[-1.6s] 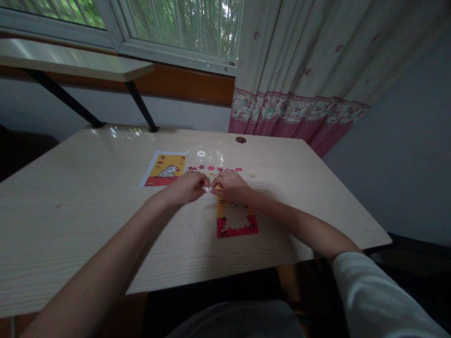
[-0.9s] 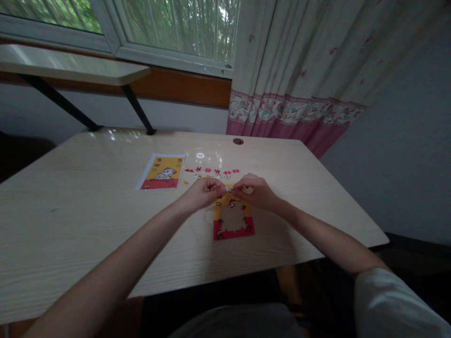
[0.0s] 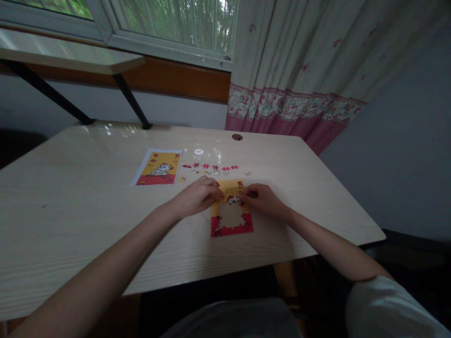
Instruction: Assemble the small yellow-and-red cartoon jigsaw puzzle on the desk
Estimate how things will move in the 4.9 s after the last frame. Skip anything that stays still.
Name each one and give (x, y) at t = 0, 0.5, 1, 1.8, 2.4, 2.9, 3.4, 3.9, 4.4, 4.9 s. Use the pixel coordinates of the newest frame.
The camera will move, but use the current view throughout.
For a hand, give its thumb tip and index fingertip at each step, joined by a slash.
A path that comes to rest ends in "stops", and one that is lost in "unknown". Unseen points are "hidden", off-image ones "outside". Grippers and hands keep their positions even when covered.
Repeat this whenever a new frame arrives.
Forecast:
white jigsaw piece with dark marks: (237, 200) (237, 200) (252, 179) stops
white and yellow jigsaw piece: (195, 172) (195, 172) (195, 172) (196, 172) (213, 173) (234, 190) (236, 190) (237, 200) stops
left hand: (217, 197)/(223, 200) (218, 197)/(223, 200) (183, 169)/(185, 169) (192, 172)/(194, 170) (209, 176)/(208, 178) (231, 192)/(230, 191) (226, 188)/(228, 188) (218, 198)/(228, 200) (222, 203)/(233, 201) (224, 202)/(232, 202)
right hand: (240, 198)/(243, 200) (240, 196)/(242, 199) (257, 178)/(258, 181) (257, 177)/(257, 178) (252, 178)/(251, 179) (241, 190)/(241, 189) (244, 193)/(244, 193) (243, 199)/(244, 200) (243, 200)/(243, 201) (243, 205)/(241, 204)

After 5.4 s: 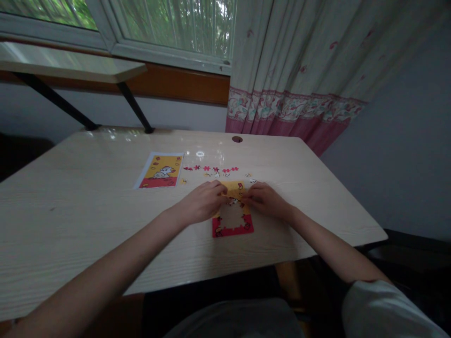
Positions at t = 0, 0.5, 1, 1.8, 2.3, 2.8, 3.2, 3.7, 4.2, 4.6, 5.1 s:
mostly yellow jigsaw piece: (184, 181) (184, 181) (185, 182) (195, 183) stops
yellow jigsaw piece with dark lines: (249, 176) (249, 176) (249, 176) (249, 176) (249, 176) (249, 176) (249, 176) (249, 176) (258, 174) stops
left hand: (222, 204)/(229, 203) (178, 178)/(184, 175) (181, 181)/(183, 180) (191, 184)/(192, 182) (191, 183)/(192, 181) (192, 183)/(193, 182) (196, 186)/(199, 184) (203, 191)/(206, 190) (204, 192)/(206, 193) stops
right hand: (245, 199)/(244, 200) (260, 181)/(255, 180) (260, 181)/(256, 179) (259, 182)/(256, 181) (257, 181)/(256, 181) (258, 181)/(255, 181) (258, 181)/(256, 181) (254, 176)/(249, 171) (260, 174)/(258, 174) (262, 176)/(257, 176) (265, 174)/(260, 174)

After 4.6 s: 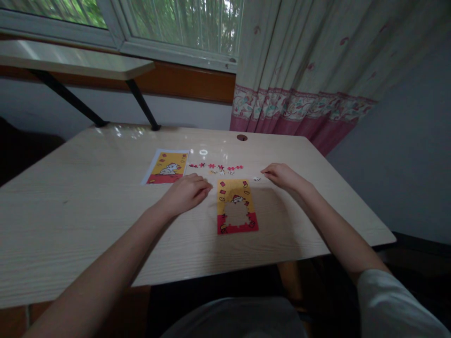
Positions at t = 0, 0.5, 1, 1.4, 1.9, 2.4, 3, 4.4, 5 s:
yellow jigsaw piece with dark lines: (262, 172) (264, 172) (250, 179) (233, 192) (231, 189) (233, 197) (233, 204) (237, 202) (243, 199)
left hand: (208, 190)/(211, 191) (209, 191)/(211, 192) (219, 200)/(225, 200) (231, 198)/(232, 198) (227, 191)/(225, 196) (227, 196)/(224, 202) (194, 177)/(193, 180) (227, 211)/(232, 208) (219, 200)/(224, 196)
right hand: (266, 175)/(261, 174) (269, 173)/(264, 173) (252, 179)/(251, 179) (236, 192)/(238, 190) (237, 190)/(235, 189) (238, 197)/(237, 197) (239, 207)/(242, 209) (243, 204)/(244, 206) (245, 198)/(245, 200)

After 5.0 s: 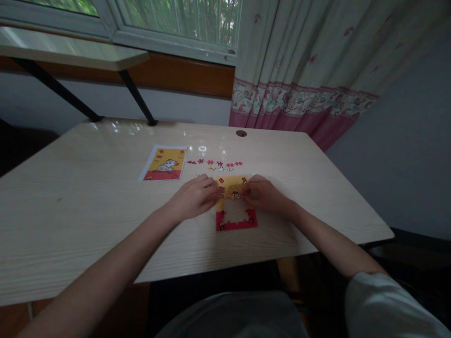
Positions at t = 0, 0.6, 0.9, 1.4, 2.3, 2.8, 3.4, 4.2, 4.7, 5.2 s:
yellow jigsaw piece with dark lines: (242, 195) (254, 169) stops
white jigsaw piece with black lines: (221, 169) (221, 169) (221, 169) (221, 169) (229, 177) (239, 189) (237, 189) (236, 199) (235, 200) (234, 195)
left hand: (217, 196)/(222, 193) (192, 174)/(193, 174) (192, 176)/(194, 174) (193, 176)/(195, 174) (211, 183)/(214, 184) (237, 195)/(235, 196) (232, 192)/(232, 193) (222, 205)/(232, 205) (221, 204)/(231, 205) (232, 199)/(230, 192)
right hand: (244, 195)/(244, 196) (258, 170)/(257, 170) (258, 170)/(257, 170) (231, 168)/(230, 169) (230, 180)/(226, 176) (239, 195)/(242, 189) (244, 191)/(243, 191) (242, 201)/(241, 202) (241, 202)/(241, 203) (238, 196)/(236, 197)

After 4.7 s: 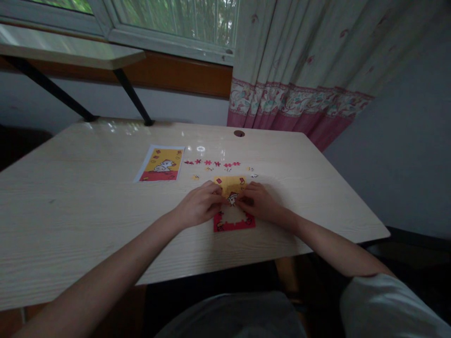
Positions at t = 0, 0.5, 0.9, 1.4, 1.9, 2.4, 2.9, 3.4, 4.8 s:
white jigsaw piece with black lines: (233, 200) (231, 195) (232, 193) (232, 190) (233, 201) stops
left hand: (219, 205)/(229, 205) (230, 199)/(228, 192) (231, 196)/(230, 194) (229, 190)/(227, 193) (212, 201)/(223, 200) (218, 207)/(228, 206) stops
right hand: (238, 202)/(238, 204) (236, 196)/(234, 197) (237, 190)/(234, 190) (235, 190)/(235, 190) (239, 203)/(239, 202) stops

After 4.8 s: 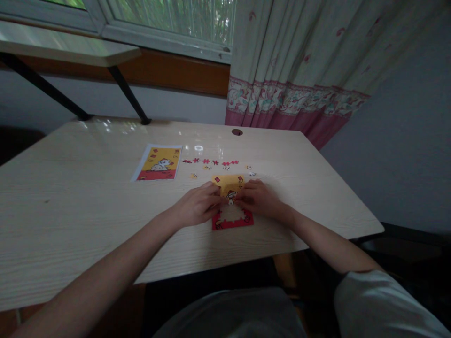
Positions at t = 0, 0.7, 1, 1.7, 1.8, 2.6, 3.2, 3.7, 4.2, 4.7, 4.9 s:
white jigsaw piece with black lines: (230, 200) (227, 201) (224, 201) (229, 193) (230, 193) (243, 183) (237, 198) stops
left hand: (220, 206)/(227, 205) (209, 198)/(217, 198) (209, 199)/(213, 202) (224, 194)/(225, 194) (226, 192)/(226, 194) (224, 186)/(225, 189) (222, 206)/(236, 203) (226, 207)/(236, 204) stops
right hand: (237, 201)/(237, 201) (232, 202)/(235, 202) (230, 201)/(231, 201) (235, 192)/(236, 194) (235, 192)/(236, 194) (246, 187)/(245, 182) (241, 203)/(241, 198) (242, 203)/(239, 199) (243, 198)/(240, 194) (243, 200)/(239, 198) (245, 199)/(240, 198)

